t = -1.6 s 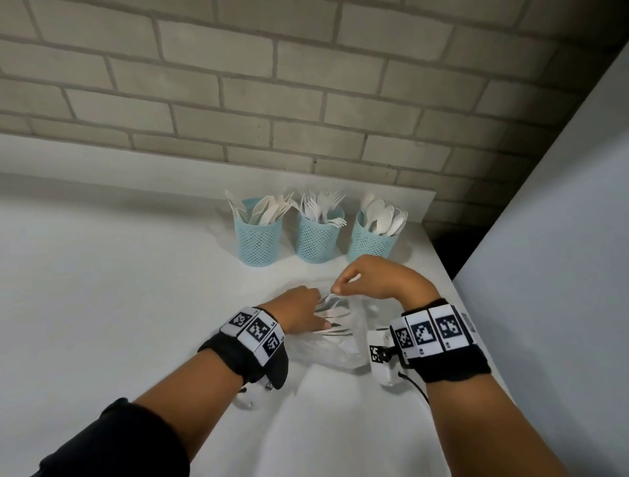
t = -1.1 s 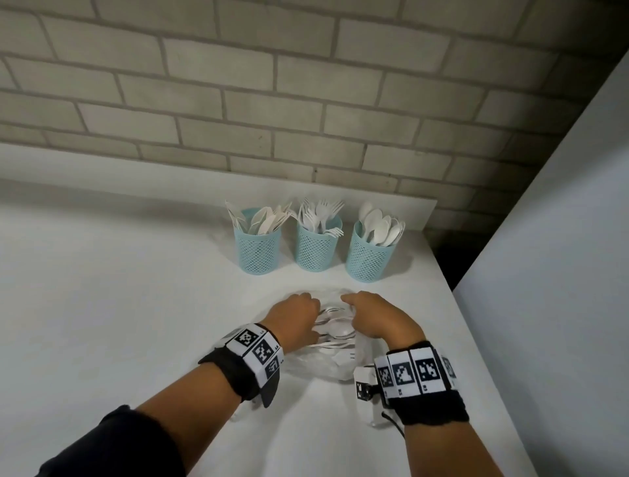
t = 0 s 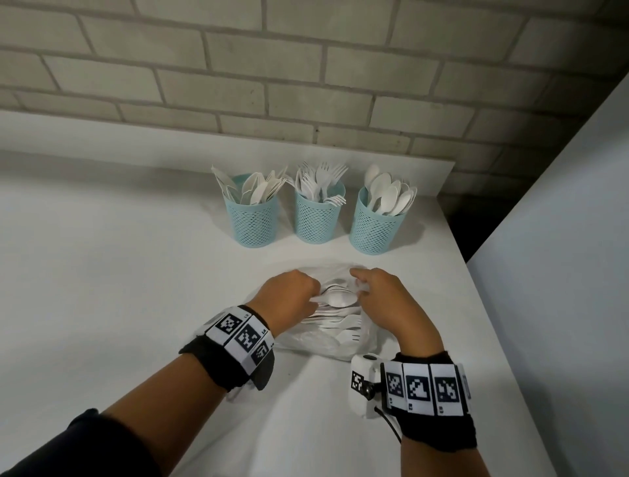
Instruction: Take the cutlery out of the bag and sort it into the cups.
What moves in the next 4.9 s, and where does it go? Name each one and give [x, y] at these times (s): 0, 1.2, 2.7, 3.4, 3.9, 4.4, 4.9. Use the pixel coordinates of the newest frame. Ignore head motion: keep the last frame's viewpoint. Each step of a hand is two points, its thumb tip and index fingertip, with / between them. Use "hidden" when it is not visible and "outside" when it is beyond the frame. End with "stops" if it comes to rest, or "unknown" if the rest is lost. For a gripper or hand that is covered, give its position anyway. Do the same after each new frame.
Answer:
bunch of white plastic spoons: [329, 298] [308, 238] [257, 226] [308, 218] [392, 179] [383, 191] hidden
left hand: [317, 297]/[311, 295] [326, 243]/[335, 247] [249, 208]/[279, 219] [313, 225]/[316, 222] [321, 265]/[326, 272] [310, 300]/[308, 289] [326, 313]/[316, 284]
right hand: [364, 291]/[350, 266] [343, 226]/[341, 209] [269, 173]/[259, 175] [301, 209]/[302, 189] [422, 146]/[418, 143] [395, 167]/[396, 168] [381, 197]/[389, 173]

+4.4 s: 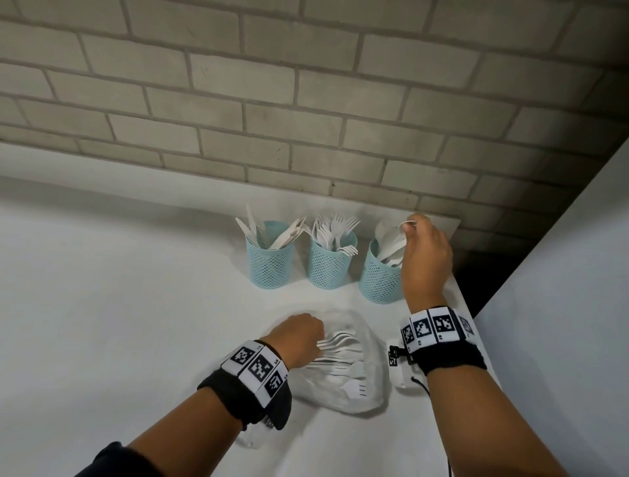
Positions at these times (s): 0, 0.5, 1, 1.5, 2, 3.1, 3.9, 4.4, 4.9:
bunch of white plastic spoons: hidden hidden hidden hidden [335, 350] [321, 314] [307, 290] [275, 271] [266, 275]
white plastic knife: hidden hidden hidden hidden hidden hidden [335, 297] [323, 192] hidden
bunch of white plastic forks: hidden hidden hidden hidden hidden [334, 314] [322, 290] [286, 277] [282, 278]
left hand: [319, 346]/[317, 334] [333, 360]/[325, 329] [331, 363]/[321, 335] [324, 358]/[321, 337] [321, 359]/[312, 348] [334, 321]/[342, 324] [326, 280]/[343, 279] [287, 261]/[299, 253] [287, 271]/[293, 256]
right hand: [404, 226]/[405, 226] [390, 250]/[398, 229] [351, 347]/[346, 335] [369, 346]/[357, 333] [369, 340]/[357, 330] [340, 305]/[346, 296] [346, 267]/[357, 253] [350, 162]/[349, 161] [288, 220]/[281, 225]

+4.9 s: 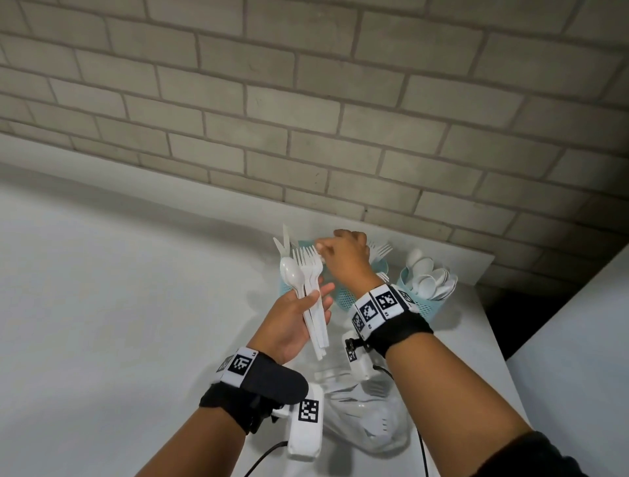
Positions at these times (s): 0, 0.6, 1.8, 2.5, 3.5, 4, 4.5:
bunch of white plastic spoons: [300, 293] [333, 315] [338, 306] [344, 301] [447, 262] [422, 277] hidden
bunch of white plastic forks: [314, 298] [354, 317] [412, 231] hidden hidden hidden hidden
left hand: [320, 292]/[327, 278] [357, 306]/[368, 298] [359, 296]/[368, 302] [350, 293]/[360, 292] [361, 329]/[365, 339] [348, 393]/[349, 359] [352, 403]/[348, 372]
right hand: [324, 243]/[316, 246] [354, 285]/[352, 283] [432, 202]/[429, 212] [366, 242]/[370, 239] [487, 234]/[481, 235] [429, 265]/[427, 266] [366, 383]/[357, 374]

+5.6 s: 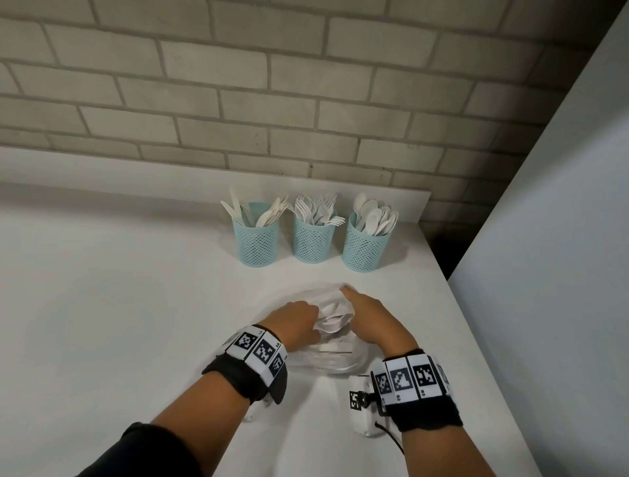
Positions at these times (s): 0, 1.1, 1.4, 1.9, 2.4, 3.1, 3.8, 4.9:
bunch of white plastic spoons: [329, 320] [321, 286] [318, 273] [315, 262] [330, 252] [367, 209] hidden hidden
white plastic fork: hidden [308, 283] [307, 276] [302, 279] [309, 267] [306, 268] [311, 239] hidden
left hand: [318, 329]/[309, 319] [310, 279]/[322, 291] [317, 263]/[332, 273] [321, 264]/[331, 267] [325, 255]/[337, 266] [312, 251]/[323, 249] [309, 239]/[315, 237] [328, 331]/[316, 319]
right hand: [352, 318]/[339, 282] [355, 308]/[331, 276] [343, 251]/[339, 235] [317, 249]/[321, 228] [337, 227]/[335, 224] [372, 192]/[373, 190] [314, 207]/[310, 204] [338, 303]/[336, 299]

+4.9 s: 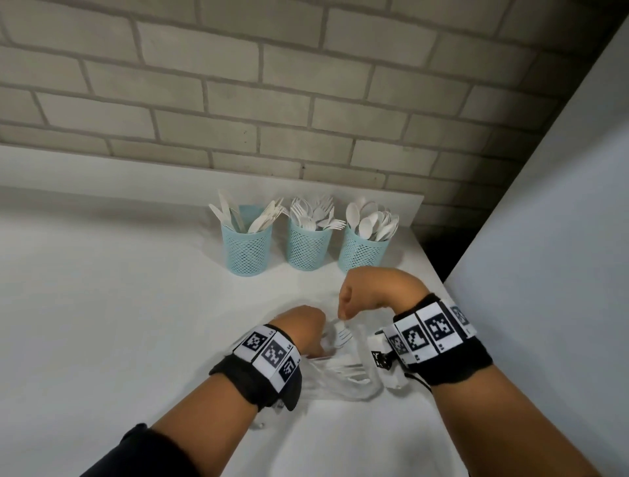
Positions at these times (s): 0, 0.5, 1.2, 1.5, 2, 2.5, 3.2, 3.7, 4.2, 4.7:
clear plastic bag: [339, 359] [333, 351] [329, 339] stops
white plastic spoon: hidden [321, 326] [309, 265] [305, 264] [291, 256] [297, 261] [302, 253] [359, 217] [366, 218] hidden
bunch of white plastic forks: [336, 337] [329, 325] [321, 275] [319, 276] [349, 179] [313, 213] hidden hidden hidden hidden
left hand: [331, 346]/[316, 333] [311, 340]/[301, 343] [321, 267]/[328, 269] [316, 265]/[325, 269] [298, 256]/[308, 262] [296, 255]/[311, 263] [303, 254]/[313, 256] [317, 266]/[329, 271] [325, 346]/[320, 330] [331, 366]/[320, 348]
right hand: [343, 316]/[339, 311] [374, 328]/[338, 303] [324, 249]/[320, 229] [323, 251]/[321, 239] [371, 155]/[365, 141] [322, 206]/[309, 198] [316, 185]/[313, 206] [387, 188]/[379, 180] [378, 201]/[373, 193] [369, 214]/[365, 207]

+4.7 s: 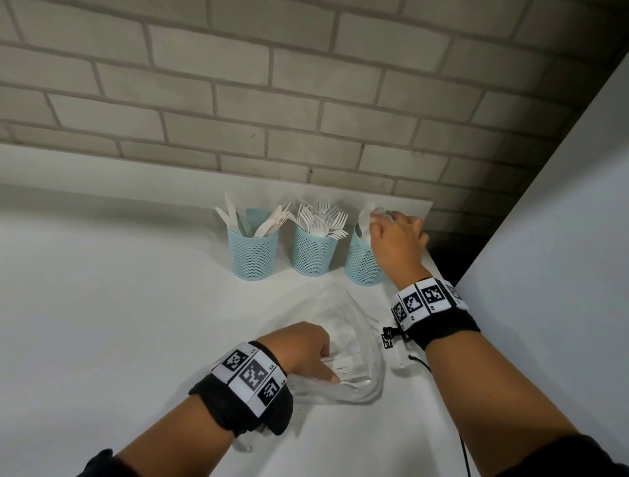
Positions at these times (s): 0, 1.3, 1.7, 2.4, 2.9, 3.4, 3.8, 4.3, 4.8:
clear plastic bag: [336, 352] [328, 354] [322, 349] stops
white plastic spoon: hidden hidden hidden hidden [324, 326] [309, 271] [305, 270] [312, 262] [313, 256]
bunch of white plastic forks: hidden [329, 341] [328, 328] [322, 319] [330, 332] [325, 286] [329, 287] [326, 280] [322, 273]
left hand: [336, 376]/[325, 356] [320, 353]/[311, 341] [322, 342]/[313, 338] [309, 340]/[302, 329] [308, 345]/[302, 336] [322, 296]/[324, 297] [323, 277]/[322, 288] [316, 266]/[325, 287] [319, 253]/[328, 278]
right hand: [377, 220]/[373, 213] [370, 326]/[337, 312] [365, 331]/[337, 317] [357, 326]/[337, 299] [364, 322]/[340, 299] [332, 308]/[324, 276] [342, 263]/[333, 259] [342, 262]/[332, 257] [324, 246]/[322, 232]

